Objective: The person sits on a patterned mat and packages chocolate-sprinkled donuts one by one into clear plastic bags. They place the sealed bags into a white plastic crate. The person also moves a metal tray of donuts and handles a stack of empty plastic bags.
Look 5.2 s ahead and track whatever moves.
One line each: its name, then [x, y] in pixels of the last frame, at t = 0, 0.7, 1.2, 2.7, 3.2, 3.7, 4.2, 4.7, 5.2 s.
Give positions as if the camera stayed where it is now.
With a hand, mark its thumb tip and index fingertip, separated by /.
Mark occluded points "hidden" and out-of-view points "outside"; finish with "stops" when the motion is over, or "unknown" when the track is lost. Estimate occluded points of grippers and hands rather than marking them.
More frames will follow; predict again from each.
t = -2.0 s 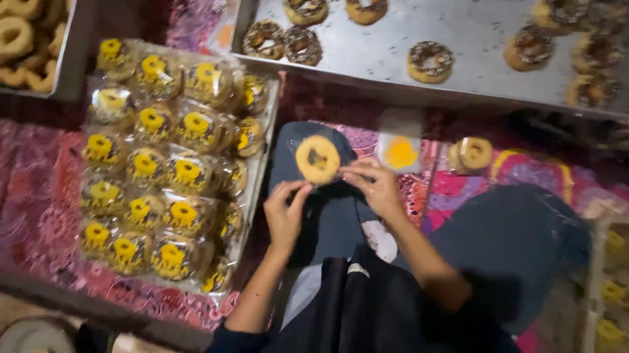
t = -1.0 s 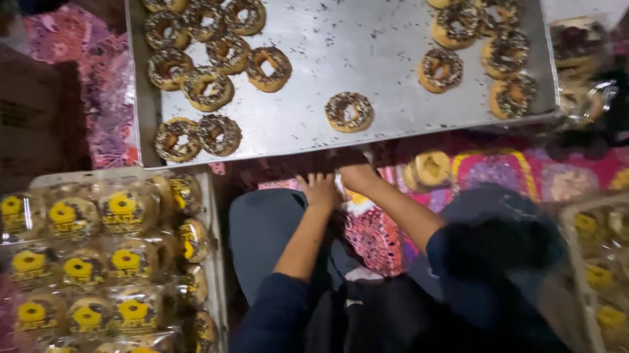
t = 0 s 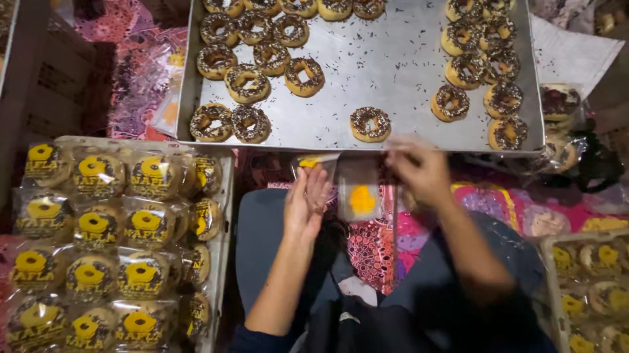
bagged donut: [424, 194] [424, 194] [424, 194] [424, 194] [424, 194] [424, 194] [424, 194] [424, 194] [418, 175]
bagged donut: [440, 191] [440, 191] [440, 191] [440, 191] [440, 191] [440, 191] [440, 191] outside hidden
chocolate-sprinkled donut: [370, 125] [396, 196] [401, 222] hidden [324, 211] [320, 234] [405, 195] outside outside
clear plastic bag with yellow logo: [314, 167] [366, 179] [384, 208] [416, 332] [325, 215] [320, 234] [411, 195] outside outside
left hand: [300, 173]/[312, 169] [357, 188]/[359, 174] [369, 205]/[377, 197] [418, 289]/[428, 286] [303, 241]/[306, 239] [304, 255]/[304, 245] [398, 200]/[399, 191] [418, 183]/[418, 189] [433, 174]/[409, 158]
right hand: [390, 160]/[388, 149] [387, 214]/[442, 171] [403, 245]/[462, 198] [428, 310]/[416, 263] [352, 225]/[348, 220] [335, 237]/[337, 227] [435, 210]/[440, 193] outside outside

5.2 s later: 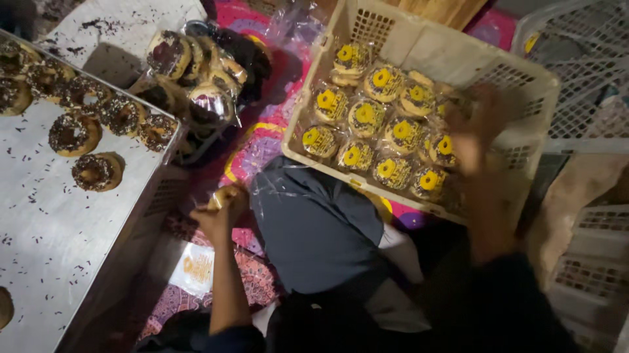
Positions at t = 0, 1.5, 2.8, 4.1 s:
chocolate-sprinkled donut: [454, 110] [487, 122] hidden hidden
clear plastic bag with yellow logo: [454, 110] [487, 122] hidden hidden
white lattice crate lid: [585, 78] outside [430, 123] [435, 99]
left hand: [224, 196]/[201, 206] [164, 285]/[156, 274] [251, 186]/[243, 166] [283, 99]/[279, 114]
right hand: [456, 116]/[467, 101] outside [422, 173]/[447, 151] [533, 115]/[571, 99]

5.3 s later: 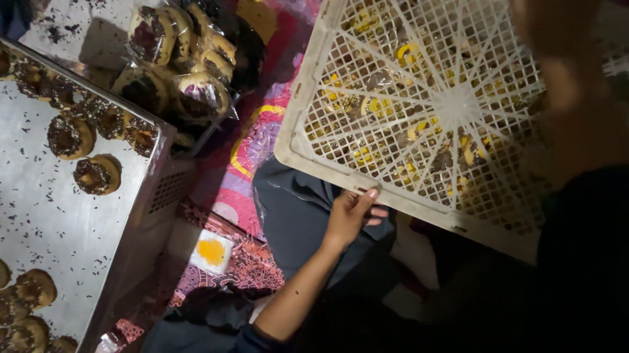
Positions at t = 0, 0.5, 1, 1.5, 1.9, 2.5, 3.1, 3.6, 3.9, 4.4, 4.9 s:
white lattice crate lid: [455, 108] [449, 114] [398, 164] [356, 205] stops
white plastic crate of bagged donuts: [452, 116] [446, 122] [396, 176] [356, 219] stops
clear plastic bag with yellow logo: hidden hidden hidden [199, 344] [199, 344] [199, 344] [199, 344] [194, 346] outside outside outside
left hand: [373, 192]/[377, 193] [370, 204]/[372, 209] outside outside outside outside [216, 312]/[199, 307] [196, 336]/[171, 345] outside outside outside

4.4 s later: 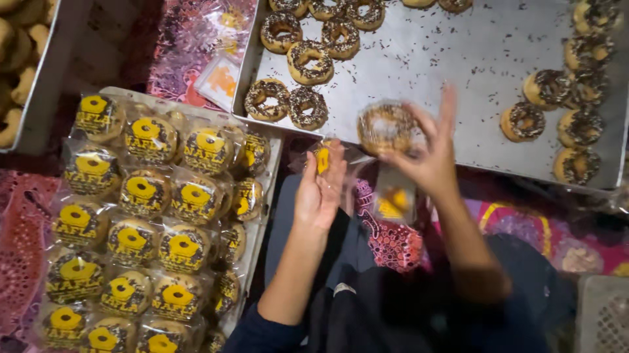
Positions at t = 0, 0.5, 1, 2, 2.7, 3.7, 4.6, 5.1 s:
chocolate-sprinkled donut: [387, 128] [425, 231] [416, 228] [394, 320] [334, 249] [453, 207] stops
clear plastic bag with yellow logo: [325, 162] [399, 213] [417, 226] [394, 322] [334, 252] [453, 207] stops
chocolate-sprinkled donut: [308, 109] [308, 109] [308, 109] [308, 109] [308, 109] [308, 109] [376, 193] [416, 227]
clear plastic bag with yellow logo: [394, 201] [394, 201] [394, 201] [394, 201] [394, 201] [365, 175] [330, 175] [413, 219]
left hand: [308, 152]/[331, 141] [398, 209]/[410, 202] [415, 231]/[422, 220] [400, 284]/[409, 276] [319, 263]/[317, 249] [347, 179]/[345, 168] [311, 171]/[331, 157] [401, 216]/[408, 210]
right hand: [382, 152]/[451, 86] [422, 257]/[516, 232] [456, 280]/[500, 268] [404, 293]/[399, 286] [361, 232]/[360, 233] [369, 224]/[369, 194] [380, 221]/[442, 167] [444, 246]/[468, 226]

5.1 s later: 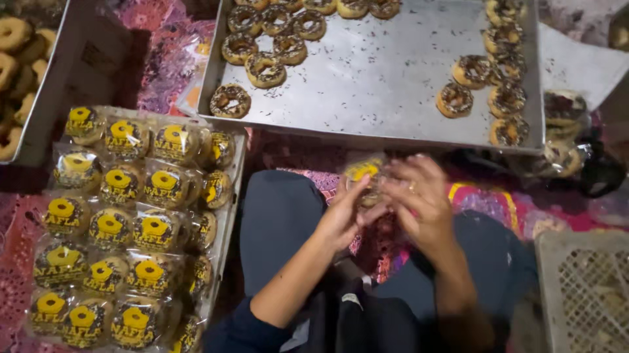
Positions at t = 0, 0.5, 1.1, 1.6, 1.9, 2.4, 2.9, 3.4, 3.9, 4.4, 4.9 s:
chocolate-sprinkled donut: [368, 184] [359, 218] [349, 261] [304, 226] [428, 178] [423, 187] stops
clear plastic bag with yellow logo: [365, 178] [410, 270] [348, 252] [306, 225] [428, 178] [423, 187] stops
chocolate-sprinkled donut: [265, 70] [265, 70] [265, 70] [265, 70] [265, 70] [265, 70] [265, 70] [295, 103] [354, 188] [362, 190] [379, 249]
clear plastic bag with yellow logo: hidden [368, 186] [368, 186] [368, 186] [368, 186] [371, 184] [249, 154] [254, 136] [322, 166] [362, 193] [381, 246]
left hand: [362, 185]/[370, 181] [383, 250]/[396, 249] [322, 224]/[332, 223] [292, 242]/[291, 235] [346, 204]/[344, 188] [360, 194]/[353, 171] [243, 161]/[265, 154] [246, 146]/[270, 135] [334, 175]/[335, 165] [350, 191]/[369, 185] [371, 225]/[383, 222]
right hand: [395, 200]/[407, 172] [424, 258]/[424, 240] [368, 225]/[360, 223] [326, 228]/[329, 218] [429, 185]/[435, 182] [357, 166]/[357, 162] [294, 122]/[306, 90] [289, 125]/[326, 64] [364, 215]/[413, 162] [373, 228]/[419, 184] [397, 235]/[391, 219]

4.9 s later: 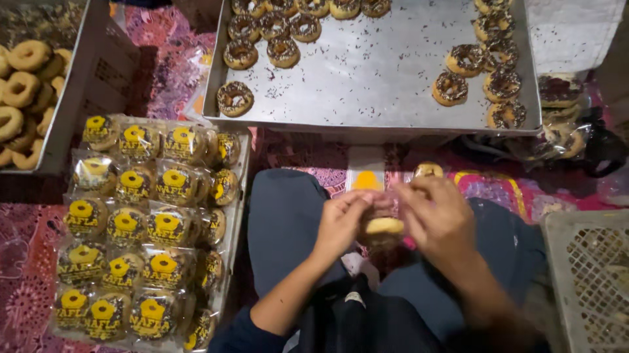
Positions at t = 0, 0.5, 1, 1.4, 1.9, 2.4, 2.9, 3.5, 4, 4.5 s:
chocolate-sprinkled donut: hidden hidden hidden hidden [438, 166] [599, 233] [587, 253] stops
clear plastic bag with yellow logo: hidden hidden hidden hidden [438, 166] [599, 233] [587, 253] stops
chocolate-sprinkled donut: [428, 175] [428, 175] [428, 175] [428, 175] [439, 165] [616, 228] [616, 241] stops
clear plastic bag with yellow logo: [428, 175] [428, 175] [428, 175] [428, 175] [439, 165] [616, 228] [616, 241] stops
chocolate-sprinkled donut: [383, 226] [332, 208] [296, 195] [359, 192] [439, 164] outside outside stops
clear plastic bag with yellow logo: [383, 218] [383, 261] [295, 194] [359, 191] [440, 160] outside outside stops
chocolate-sprinkled donut: [450, 88] [450, 88] [450, 88] [450, 88] [450, 88] [450, 88] [450, 88] [450, 88] [447, 92] [387, 179]
clear plastic bag with yellow logo: [367, 177] [367, 177] [367, 177] [367, 177] [367, 177] [367, 177] [367, 177] [373, 178] [328, 159] [371, 166]
left hand: [374, 201]/[386, 198] [376, 226]/[394, 225] [286, 213]/[286, 215] [343, 197]/[341, 190] [427, 183]/[419, 169] [397, 215]/[402, 196] [363, 179]/[356, 166] [368, 183]/[349, 158] [315, 158]/[328, 154] [359, 168]/[372, 164]
right hand: [399, 208]/[393, 193] [391, 249]/[382, 234] [324, 206]/[324, 202] [368, 191]/[370, 181] [444, 171]/[453, 152] [577, 233]/outside [489, 190]/[508, 179] [373, 157]/[372, 156] [436, 115]/[488, 65] [389, 204]/[438, 157]

